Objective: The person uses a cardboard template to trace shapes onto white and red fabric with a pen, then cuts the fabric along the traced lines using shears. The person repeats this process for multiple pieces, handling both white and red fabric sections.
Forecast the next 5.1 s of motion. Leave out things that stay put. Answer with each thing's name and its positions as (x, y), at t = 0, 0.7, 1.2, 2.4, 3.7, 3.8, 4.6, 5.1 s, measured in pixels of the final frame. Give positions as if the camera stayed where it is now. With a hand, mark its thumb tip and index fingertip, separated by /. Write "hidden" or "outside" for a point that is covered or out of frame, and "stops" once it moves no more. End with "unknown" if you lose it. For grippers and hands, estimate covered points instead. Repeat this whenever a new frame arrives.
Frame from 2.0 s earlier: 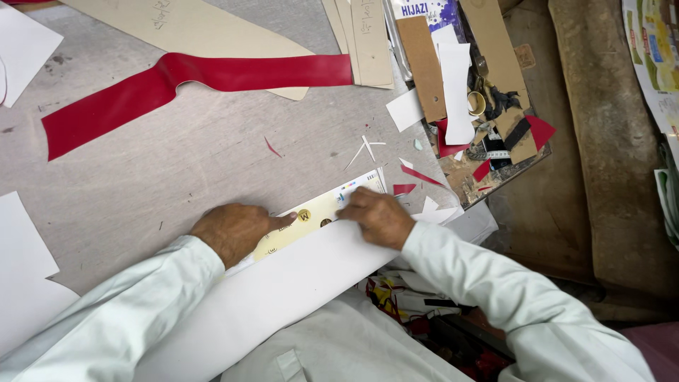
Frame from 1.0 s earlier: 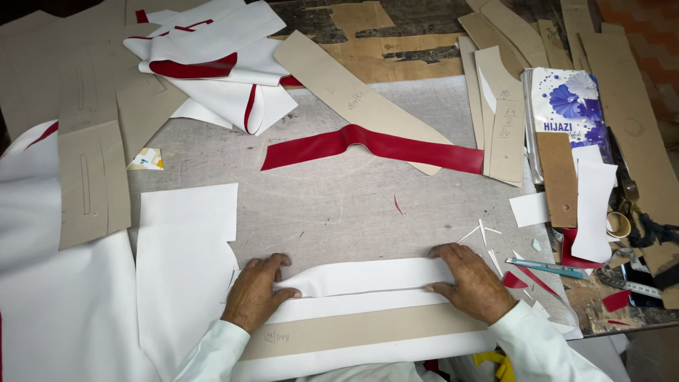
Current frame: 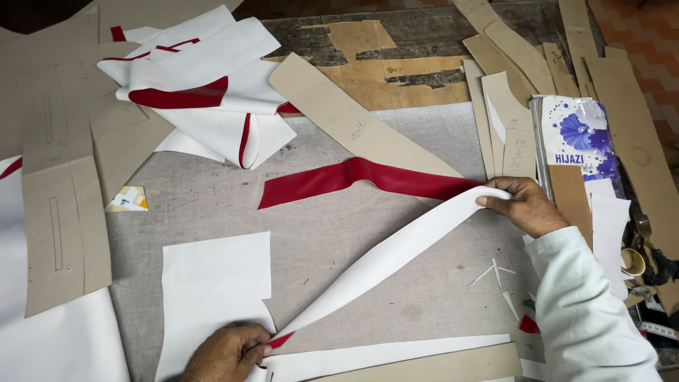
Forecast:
large white fabric sheet: (286, 366) (286, 366) (286, 366) (286, 366) outside outside (320, 360) (305, 355)
white fabric strip with red reverse: (387, 258) (371, 180) (362, 178) (245, 90) stops
red fabric strip: (366, 172) (366, 172) (407, 180) (232, 53) stops
long straight cardboard template: (424, 368) (424, 368) hidden (341, 278) (68, 180) stops
left hand: (270, 346)/(269, 348) (247, 176)/(250, 174) (353, 198)/(366, 142) (282, 316)/(288, 286) (225, 328)/(154, 310) (215, 317)/(152, 305) (144, 185)/(112, 171) (157, 189)/(110, 164)
right hand: (479, 202)/(477, 199) (474, 174)/(484, 161) (462, 219)/(451, 208) (420, 291)/(428, 280) (468, 344)/(479, 336) (465, 343)/(480, 331) (451, 228)/(467, 226) (241, 343)/(264, 278)

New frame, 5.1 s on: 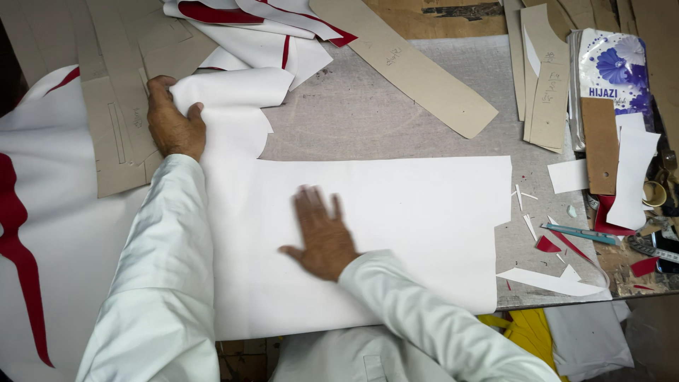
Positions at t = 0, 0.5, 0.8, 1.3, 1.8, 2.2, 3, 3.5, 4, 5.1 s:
large white fabric sheet: (345, 239) (360, 223) stops
curved cardboard template with printed back: (547, 80) (547, 80) (547, 80) (547, 80) (548, 69) (548, 78) (466, 62) (468, 66) (404, 217) (425, 194)
rectangular cardboard template with Magnum print: (517, 62) (517, 62) (517, 62) (517, 62) (517, 62) (521, 30) (417, 32) (435, 29) (485, 61) (485, 61)
small pointed white scrap: (533, 55) (533, 55) (533, 55) (533, 55) (533, 55) (538, 47) (433, 38) (447, 34) (408, 62) (408, 62)
left hand: (207, 92)/(168, 59) (346, 252)/(316, 204) (347, 249)/(316, 205) (336, 250)/(309, 207) (334, 252)/(308, 210) (330, 242)/(304, 203) (330, 254)/(305, 216) (343, 249)/(313, 208) (334, 241)/(322, 216) (360, 213)/(362, 181)
right hand: (278, 247)/(298, 193) (408, 207)/(447, 159) (438, 146)/(489, 102) (438, 134)/(490, 88) (488, 96)/(553, 64) (481, 64)/(534, 39) (476, 66)/(515, 33) (452, 86)/(482, 77) (380, 245)/(373, 245) (508, 187)/(519, 167)

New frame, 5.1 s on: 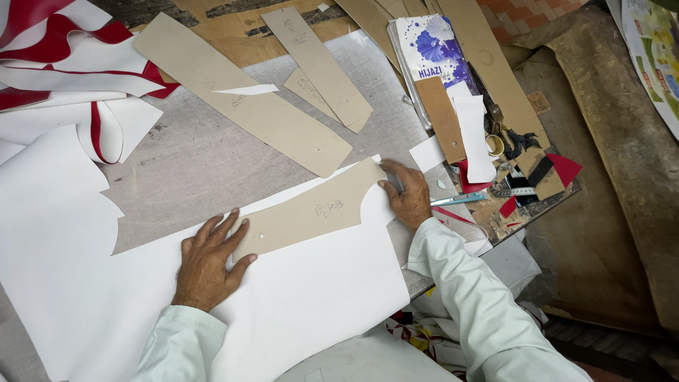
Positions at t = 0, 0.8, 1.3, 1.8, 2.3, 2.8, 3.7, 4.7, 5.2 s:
curved cardboard template with printed back: (313, 212) (310, 210) (307, 223) (300, 216) (308, 210) (309, 208) (287, 211) stops
rectangular cardboard template with Magnum print: (316, 69) (316, 69) (316, 69) (316, 69) (316, 69) (316, 69) (308, 60) (166, 277) (161, 270)
left hand: (255, 258)/(245, 224) (256, 251)/(244, 216) (234, 271)/(255, 255) (246, 258)/(235, 228) (246, 250)/(235, 222) (251, 248)/(238, 220) (240, 268)/(214, 234) (50, 346)/(48, 329) (60, 336)/(41, 327)
right hand: (379, 180)/(381, 160) (369, 182)/(384, 147) (394, 217)/(380, 210) (374, 225)/(374, 198) (378, 222)/(388, 199) (379, 220)/(385, 205) (310, 105)/(347, 53) (250, 241)/(250, 221) (247, 235)/(244, 214)

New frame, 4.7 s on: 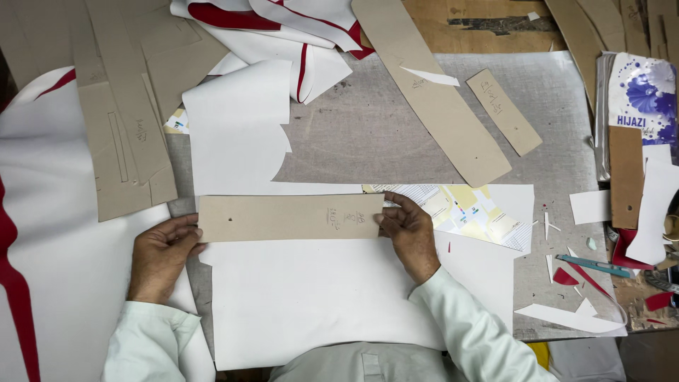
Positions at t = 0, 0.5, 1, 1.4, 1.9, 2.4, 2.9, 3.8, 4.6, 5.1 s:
rectangular cardboard template with Magnum print: (292, 216) (289, 208) (289, 206) (281, 209) (281, 217) (284, 210) (285, 205) (282, 204) (281, 204) (287, 208)
left hand: (200, 232)/(202, 218) (209, 228)/(200, 215) (208, 236)/(199, 215) (206, 233)/(192, 208) (183, 227)/(197, 207) (214, 236)/(199, 201) (216, 231)/(208, 201) (212, 229)/(209, 207) (348, 226)/(345, 212) outside/(315, 375)
right hand: (379, 218)/(383, 200) (374, 211)/(377, 191) (367, 217)/(376, 181) (366, 213)/(367, 200) (378, 217)/(368, 213) (378, 218)/(366, 207) (359, 232)/(364, 210) (366, 221)/(364, 210) (369, 214)/(362, 204) (484, 355)/(512, 346)

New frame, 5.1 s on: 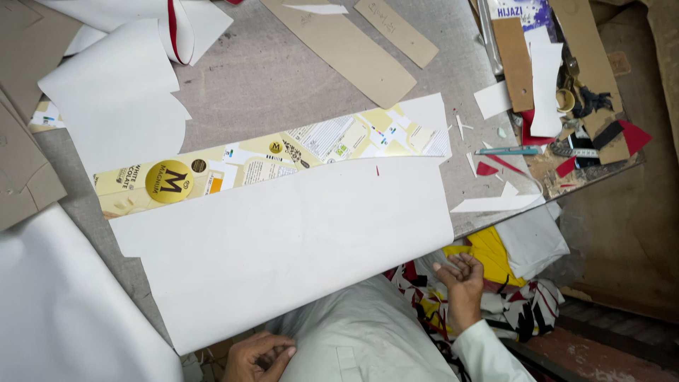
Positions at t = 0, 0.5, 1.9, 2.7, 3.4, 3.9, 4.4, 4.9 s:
teal utility knife: (508, 151) (508, 151) (508, 151) (508, 151) (541, 129) (409, 130) (415, 142) (438, 148)
large white fabric sheet: (281, 228) (295, 232) (316, 252) (279, 224) stops
left hand: (289, 346)/(289, 333) (235, 324)/(204, 307) outside (327, 248)/(335, 224) (399, 156)/(391, 132) (395, 164)/(392, 128) (407, 165)/(392, 129) (417, 167)/(390, 131)
right hand: (436, 262)/(458, 247) (415, 268)/(414, 254) (464, 293)/(455, 265) (508, 183)/(502, 160) (522, 138)/(527, 117) (411, 128)/(407, 114) (417, 145)/(411, 130) (441, 155)/(432, 143)

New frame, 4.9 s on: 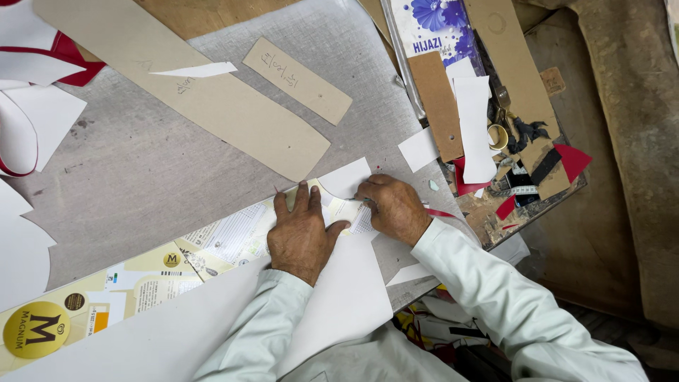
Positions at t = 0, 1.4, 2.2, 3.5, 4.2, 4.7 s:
teal utility knife: (369, 203) (91, 337) (180, 294) (417, 220) (386, 208) (386, 220)
left hand: (347, 231)/(313, 193) (51, 315)/(91, 294) (80, 302)/(72, 302) (234, 237)/(270, 227) (339, 212)/(367, 202) (238, 263)/(234, 243)
right hand: (374, 208)/(362, 198) (77, 353)/(40, 358) (171, 303)/(139, 301) (407, 226)/(390, 220) (379, 209)/(382, 189) (392, 233)/(380, 212)

